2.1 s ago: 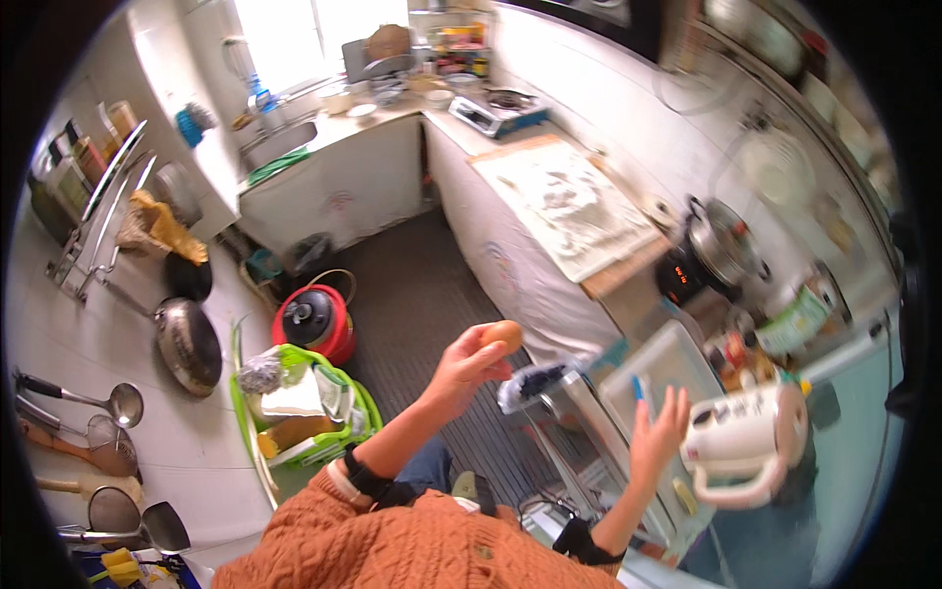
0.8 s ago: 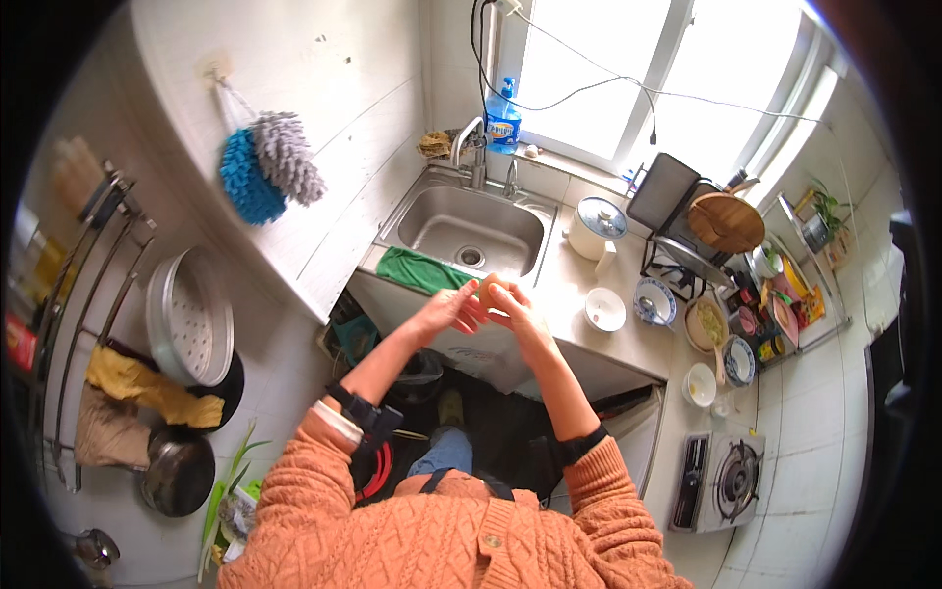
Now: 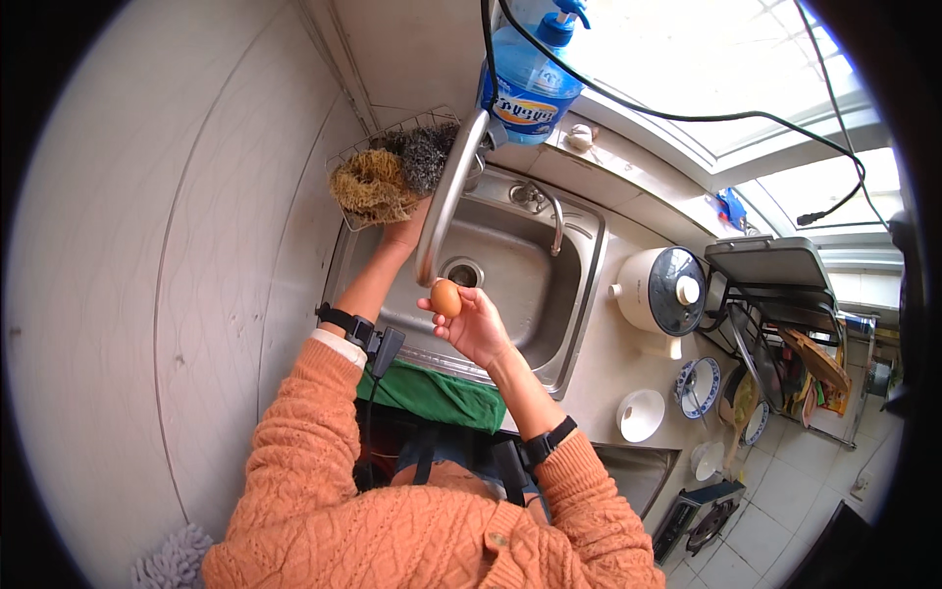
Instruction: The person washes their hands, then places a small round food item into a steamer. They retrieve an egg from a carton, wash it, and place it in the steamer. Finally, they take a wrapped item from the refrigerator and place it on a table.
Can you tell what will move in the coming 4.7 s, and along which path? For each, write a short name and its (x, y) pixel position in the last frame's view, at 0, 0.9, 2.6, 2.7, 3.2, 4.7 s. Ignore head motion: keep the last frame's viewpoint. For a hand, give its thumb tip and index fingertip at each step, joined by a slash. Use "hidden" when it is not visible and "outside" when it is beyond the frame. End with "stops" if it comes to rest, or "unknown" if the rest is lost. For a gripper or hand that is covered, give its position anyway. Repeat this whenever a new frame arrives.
left hand: (433, 198)/(429, 194) (434, 265)/(442, 270) (446, 302)/(460, 279) (444, 301)/(458, 278) (439, 300)/(453, 273) (418, 271)/(427, 286)
right hand: (462, 286)/(434, 283) (456, 264)/(431, 275) (469, 278)/(452, 289) (467, 279)/(451, 289) (458, 278)/(445, 286) (416, 269)/(419, 270)

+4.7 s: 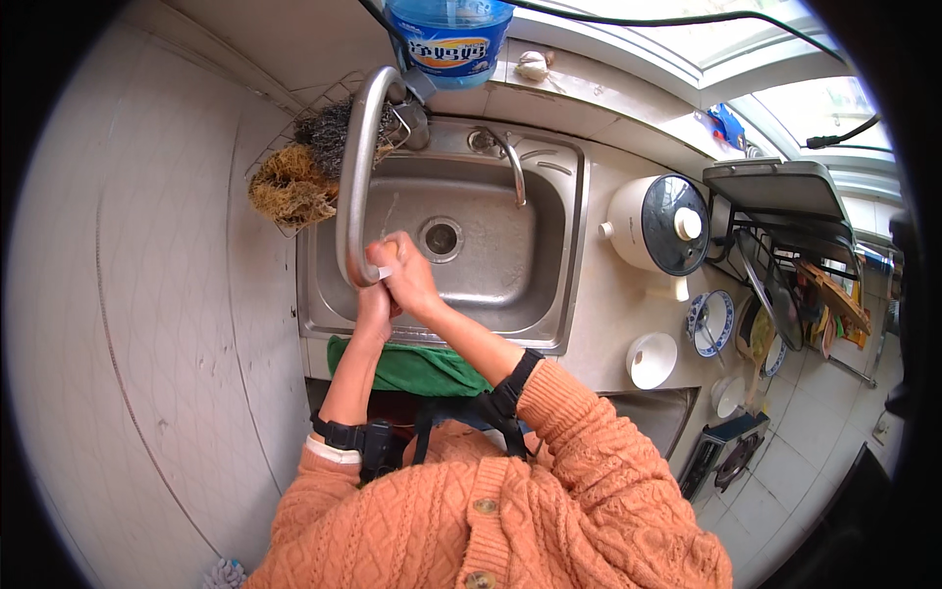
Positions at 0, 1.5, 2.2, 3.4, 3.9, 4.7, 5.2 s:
brown egg: hidden (462, 277) (497, 310) outside outside outside outside
left hand: (381, 250)/(397, 262) (455, 286)/(461, 257) (467, 286)/(456, 256) (582, 577)/(588, 568) outside outside outside
right hand: (379, 248)/(385, 246) (481, 243)/(447, 273) (469, 316)/(499, 289) (538, 580)/(539, 578) outside outside outside

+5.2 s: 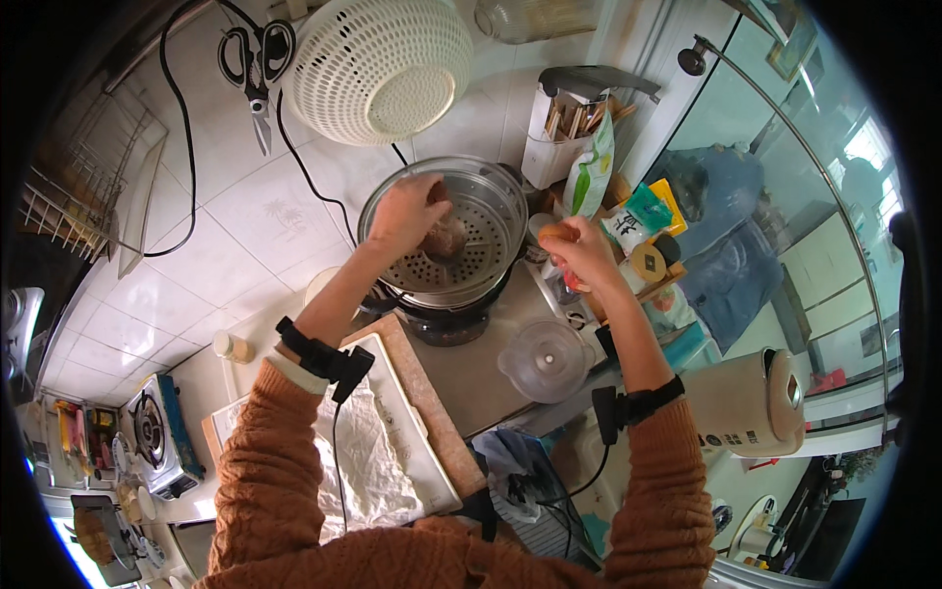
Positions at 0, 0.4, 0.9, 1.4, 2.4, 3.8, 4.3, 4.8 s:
brown egg: (556, 236) (475, 254) (477, 264) (474, 259) (474, 259) (474, 259) hidden hidden
glass steamer lid with red knob: (443, 221) (418, 231) (420, 234) (440, 226) stops
left hand: (445, 206)/(443, 179) (415, 211)/(411, 182) (419, 213)/(413, 181) (445, 212)/(442, 171) (451, 216)/(445, 188) (446, 492)/(452, 494) outside (730, 554)/(724, 558)
right hand: (542, 239)/(554, 228) (473, 266)/(481, 243) (487, 247)/(496, 241) (521, 238)/(526, 226) (511, 233)/(525, 223) (469, 460)/(467, 448) outside (744, 553)/(741, 545)

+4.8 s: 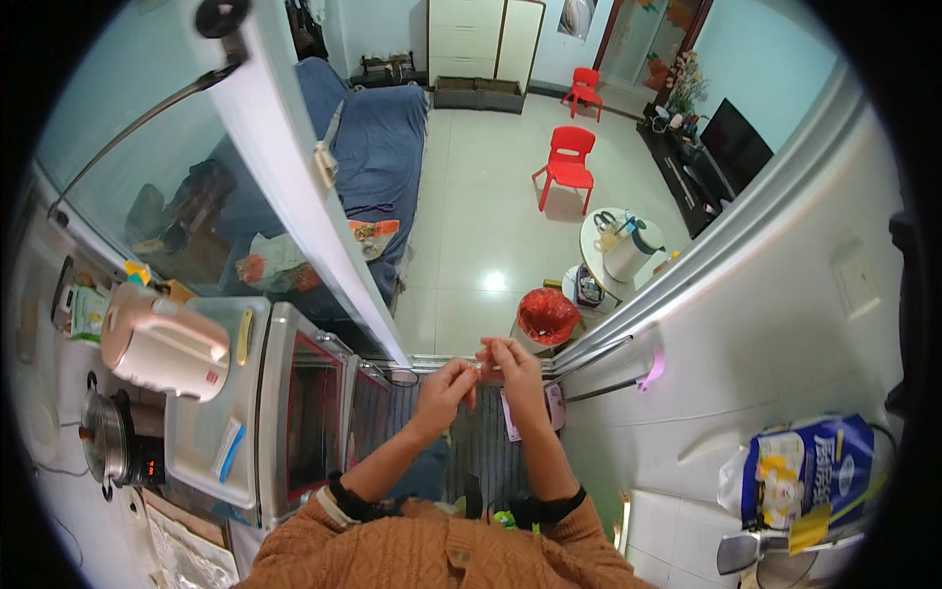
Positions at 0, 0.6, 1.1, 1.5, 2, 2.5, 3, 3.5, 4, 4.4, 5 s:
left hand: (473, 368)/(477, 379) (478, 159)/(490, 155) (560, 91)/(565, 87) (623, 104)/(632, 104) (691, 131)/(688, 135) (752, 185)/(748, 188) (807, 261)/(805, 265) (839, 316)/(837, 319) (849, 352)/(848, 354) (858, 367)/(857, 370) (864, 422)/(863, 423)
right hand: (497, 342)/(484, 340) (497, 150)/(480, 154) (569, 76)/(568, 85) (632, 108)/(626, 109) (700, 140)/(695, 142) (757, 190)/(752, 192) (815, 271)/(811, 271) (845, 317)/(842, 320) (853, 390)/(852, 393) (860, 397)/(858, 399) (860, 434)/(858, 435)

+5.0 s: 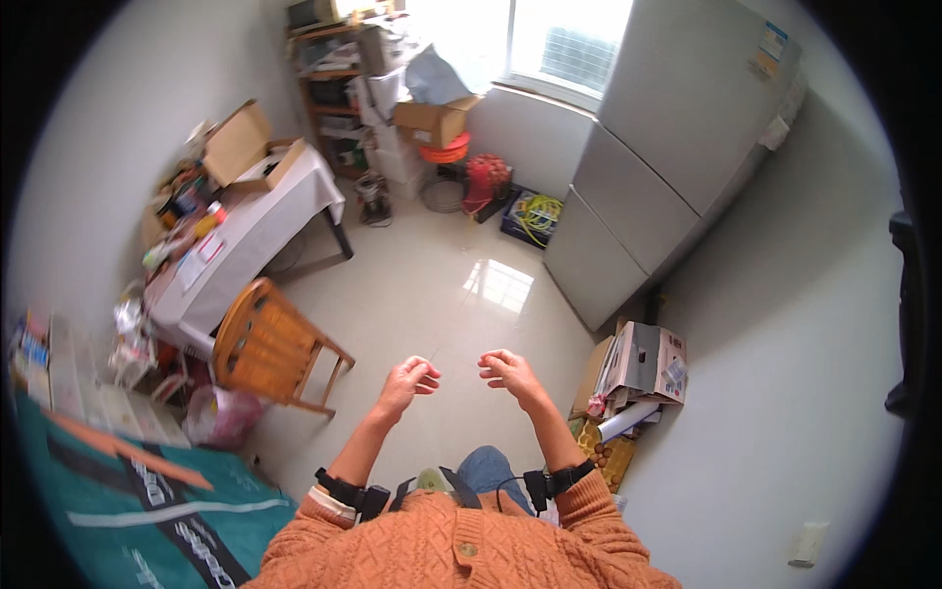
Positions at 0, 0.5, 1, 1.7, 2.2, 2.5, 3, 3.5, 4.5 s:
silver middle refrigerator door: (633, 199) (633, 199) (633, 199) (620, 194) (614, 217) (644, 263) stops
translucent freezer drawer: hidden hidden hidden hidden (626, 183) (626, 183) (618, 218) (611, 215) (621, 217)
left hand: (426, 365)/(434, 373) (493, 222)/(499, 234) (511, 156)/(513, 164) (579, 139)/(581, 133) (568, 145)/(567, 155) (578, 164)/(583, 173) (586, 178)/(592, 178) (591, 176)/(601, 174) (617, 238)/(624, 234)
right hand: (489, 357)/(483, 359) (519, 218)/(515, 224) (538, 167)/(538, 173) (584, 159)/(589, 158) (546, 167)/(551, 174) (553, 178)/(550, 185) (626, 220)/(625, 222) (597, 226)/(598, 223) (593, 219)/(589, 222)

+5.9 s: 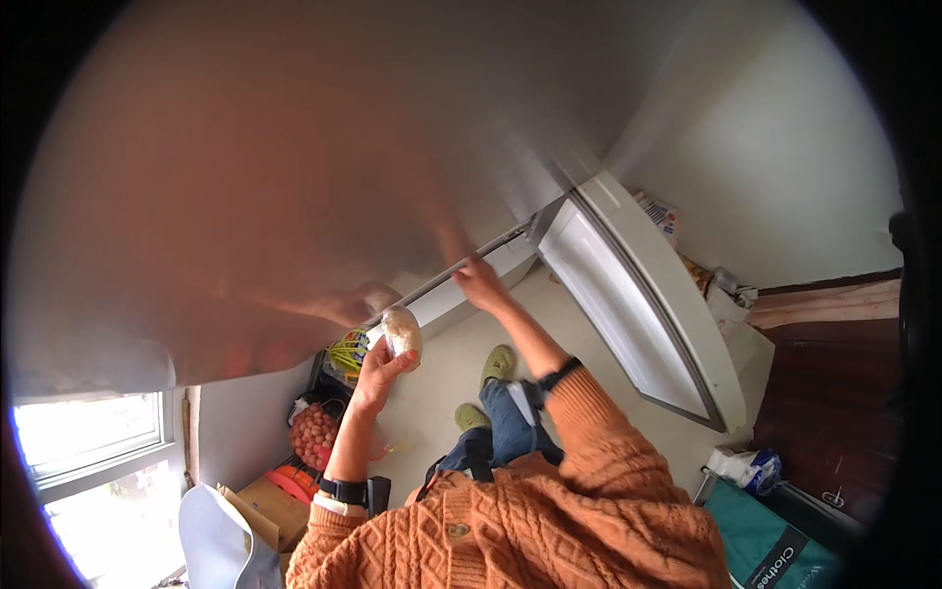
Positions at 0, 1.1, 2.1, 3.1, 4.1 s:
silver middle refrigerator door: (651, 302) (427, 290) (651, 426) hidden hidden
plastic-wrapped food item: (400, 331) (336, 447) (736, 473) (862, 412) (877, 269)
left hand: (410, 355)/(411, 341) (360, 468)/(346, 436) (727, 466)/(726, 456) (858, 380)/(858, 382) (880, 252)/(878, 255)
right hand: (456, 271)/(456, 247) (461, 265)/(474, 288) (744, 465)/(737, 446) (856, 420)/(858, 416) (874, 266)/(868, 261)

